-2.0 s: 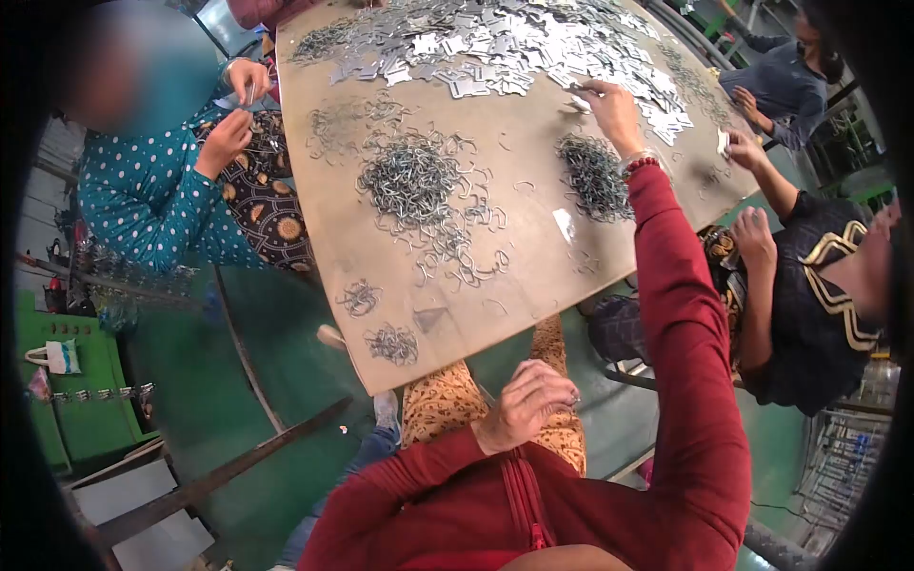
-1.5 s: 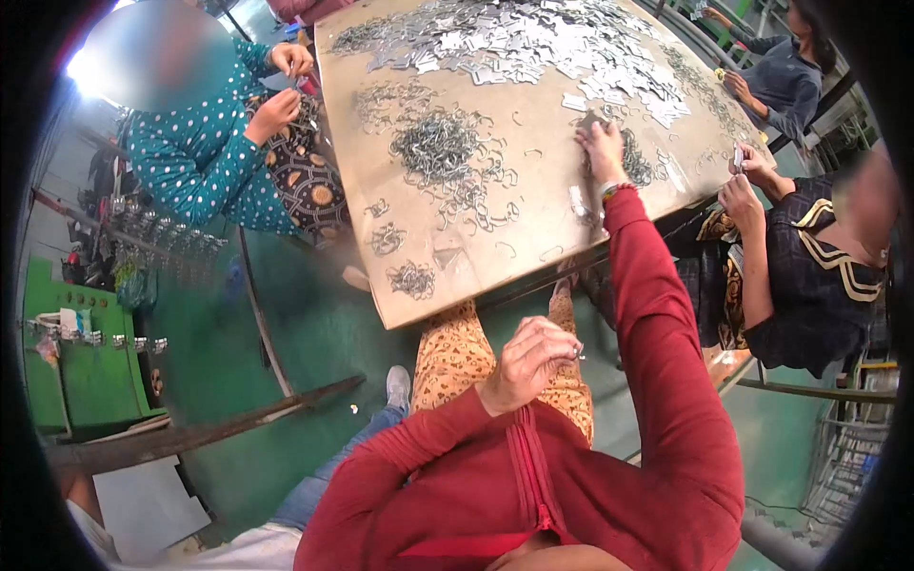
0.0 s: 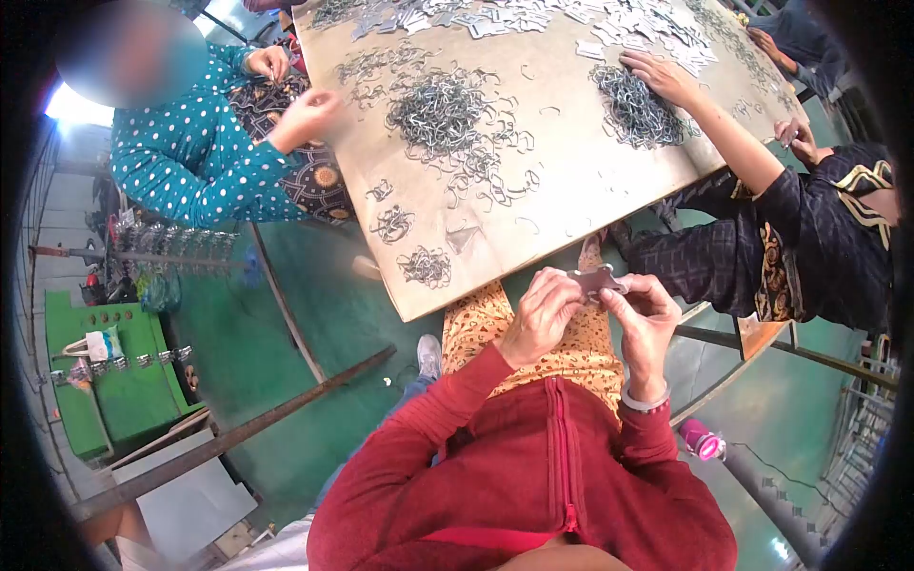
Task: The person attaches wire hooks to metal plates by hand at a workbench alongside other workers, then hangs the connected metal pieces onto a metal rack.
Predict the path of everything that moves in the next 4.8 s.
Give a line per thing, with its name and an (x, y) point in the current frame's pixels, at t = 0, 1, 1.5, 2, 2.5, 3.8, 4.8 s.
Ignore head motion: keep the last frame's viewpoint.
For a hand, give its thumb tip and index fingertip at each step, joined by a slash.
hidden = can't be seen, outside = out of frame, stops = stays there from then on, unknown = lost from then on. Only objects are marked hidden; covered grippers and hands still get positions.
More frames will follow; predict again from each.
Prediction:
chain of hooked metal plates: (588, 301) (597, 315) (595, 308) (614, 296) (561, 253) (612, 283) (619, 285)
notched metal plate: (593, 281) (613, 276) (615, 286) hidden hidden hidden hidden
notched metal plate: (590, 50) (590, 50) (590, 50) (590, 50) (578, 38) (621, 233) (634, 268)
curved wire hook: hidden (605, 227) (615, 270) (618, 288) hidden (614, 273) hidden
left hand: (584, 308)/(578, 295) (599, 237)/(601, 230) (608, 279)/(610, 270) (614, 305)/(610, 294) (592, 299)/(589, 286) (602, 288)/(598, 282) (533, 71)/(531, 67)
right hand: (605, 295)/(616, 287) (622, 290)/(628, 270) (618, 299)/(624, 283) (677, 165)/(664, 163) (569, 46)/(585, 36) (629, 251)/(632, 205) (642, 283)/(651, 267)

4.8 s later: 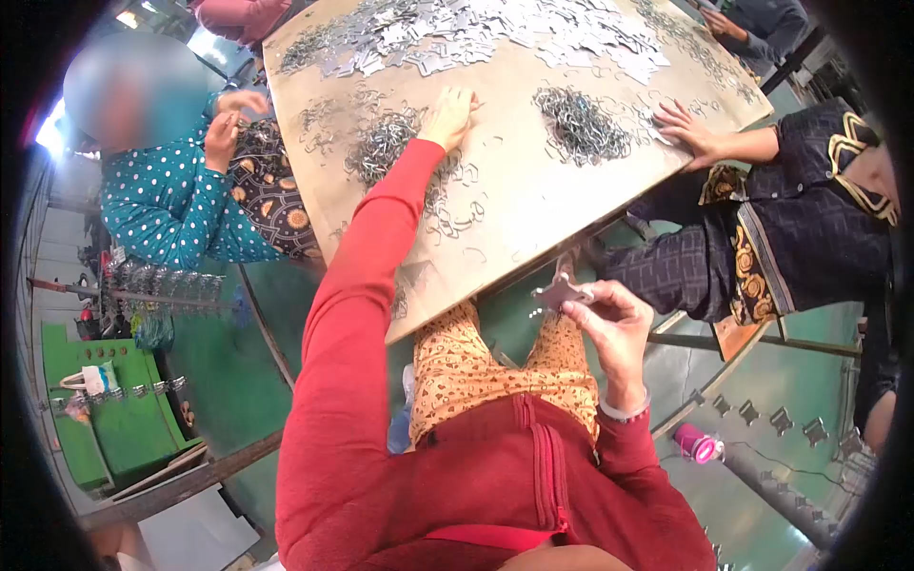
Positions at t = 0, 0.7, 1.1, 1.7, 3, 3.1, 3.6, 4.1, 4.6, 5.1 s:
chain of hooked metal plates: (546, 311) (541, 340) (584, 317) hidden hidden hidden (543, 325) (552, 321) (526, 347) (498, 361)
notched metal plate: (558, 294) (561, 299) (588, 305) hidden hidden hidden hidden hidden hidden hidden
notched metal plate: hidden hidden hidden hidden (532, 122) (528, 128) (546, 221) (568, 273) (549, 302) (530, 317)
small batch of metal plates: hidden hidden hidden (477, 44) (492, 119) stops
curved wire hook: hidden (556, 274) hidden hidden hidden hidden (545, 308) (560, 305) hidden hidden
left hand: (473, 106)/(471, 102) (554, 280)/(559, 273) (559, 323)/(559, 313) (545, 286)/(558, 276) (547, 304)/(552, 297) (545, 314)/(551, 307) (538, 318)/(538, 314) (548, 314)/(548, 310) (529, 339)/(522, 319) (386, 201)/(390, 192)
right hand: (569, 307)/(577, 292) (572, 310)/(578, 297) (624, 279)/(600, 274) (469, 60)/(473, 43) (542, 136)/(538, 125) (533, 142)/(536, 126) (544, 220)/(543, 209) (566, 281)/(571, 255) (549, 317)/(557, 288) (531, 332)/(539, 305)

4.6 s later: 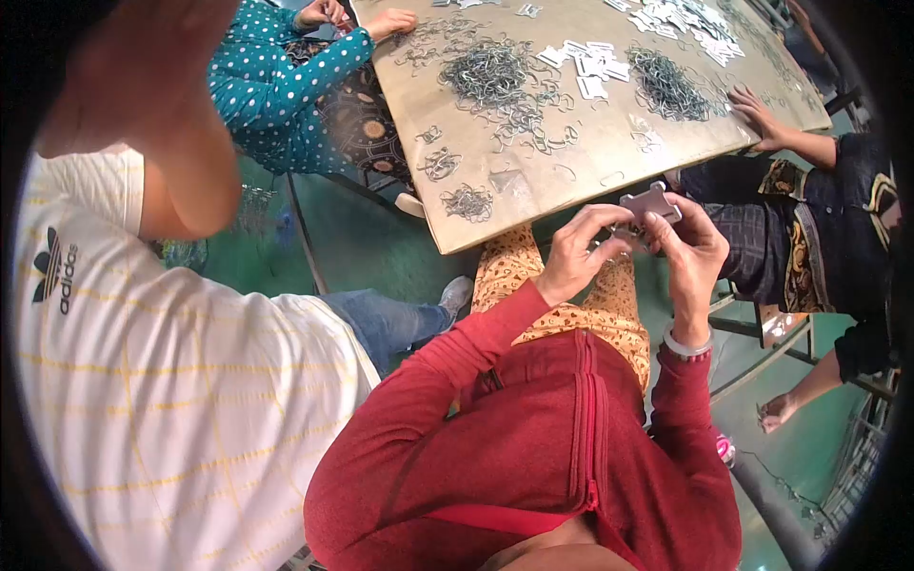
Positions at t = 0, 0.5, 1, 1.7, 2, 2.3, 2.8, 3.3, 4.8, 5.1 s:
chain of hooked metal plates: (623, 248) (597, 255) (623, 256) (622, 254) (617, 250) (638, 237) (631, 235) (625, 216) (613, 233) (622, 234)
notched metal plate: (650, 207) (634, 214) (643, 218) (639, 216) (636, 222) hidden hidden hidden hidden hidden
notched metal plate: hidden hidden hidden hidden hidden hidden (595, 74) (638, 156) (644, 191) (645, 191)
curved wire hook: hidden hidden hidden (638, 182) (635, 210) (637, 214) (634, 210) (624, 189) hidden hidden
left hand: (624, 244)/(621, 222) (487, 108)/(492, 100) (482, 87)/(486, 78) (635, 199)/(637, 193) (631, 217)/(628, 212) (630, 231)/(628, 224) (622, 224)/(621, 217) (616, 199)/(613, 193) (470, 96)/(467, 91) (481, 106)/(482, 101)
right hand: (651, 218)/(659, 194) (634, 228)/(643, 204) (644, 231)/(651, 210) (647, 225)/(646, 210) (657, 231)/(651, 212) (649, 129)/(645, 140) (583, 83)/(597, 69) (641, 162)/(633, 121) (659, 186)/(657, 180) (660, 187)/(661, 184)

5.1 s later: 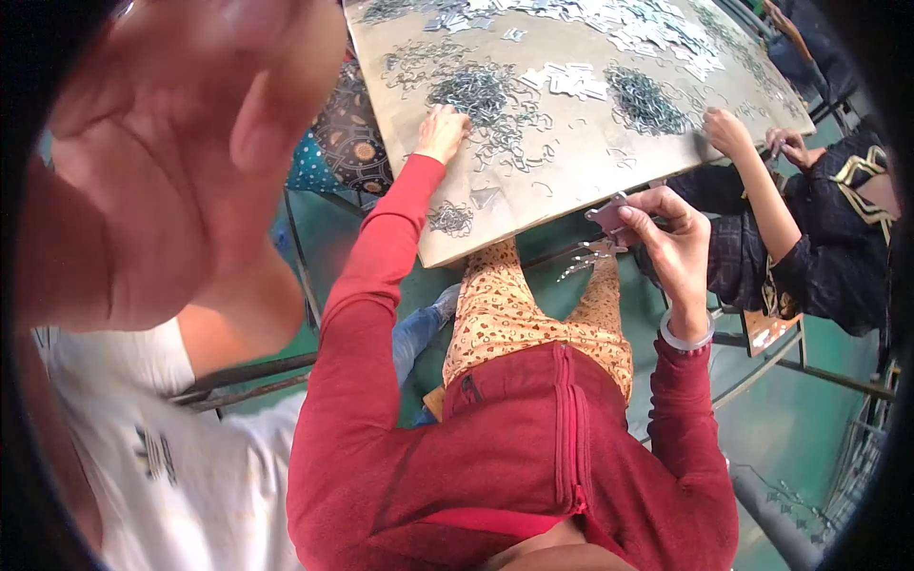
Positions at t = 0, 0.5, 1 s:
left hand: (465, 134)/(466, 130) (457, 100)/(452, 99) (502, 108)/(504, 101)

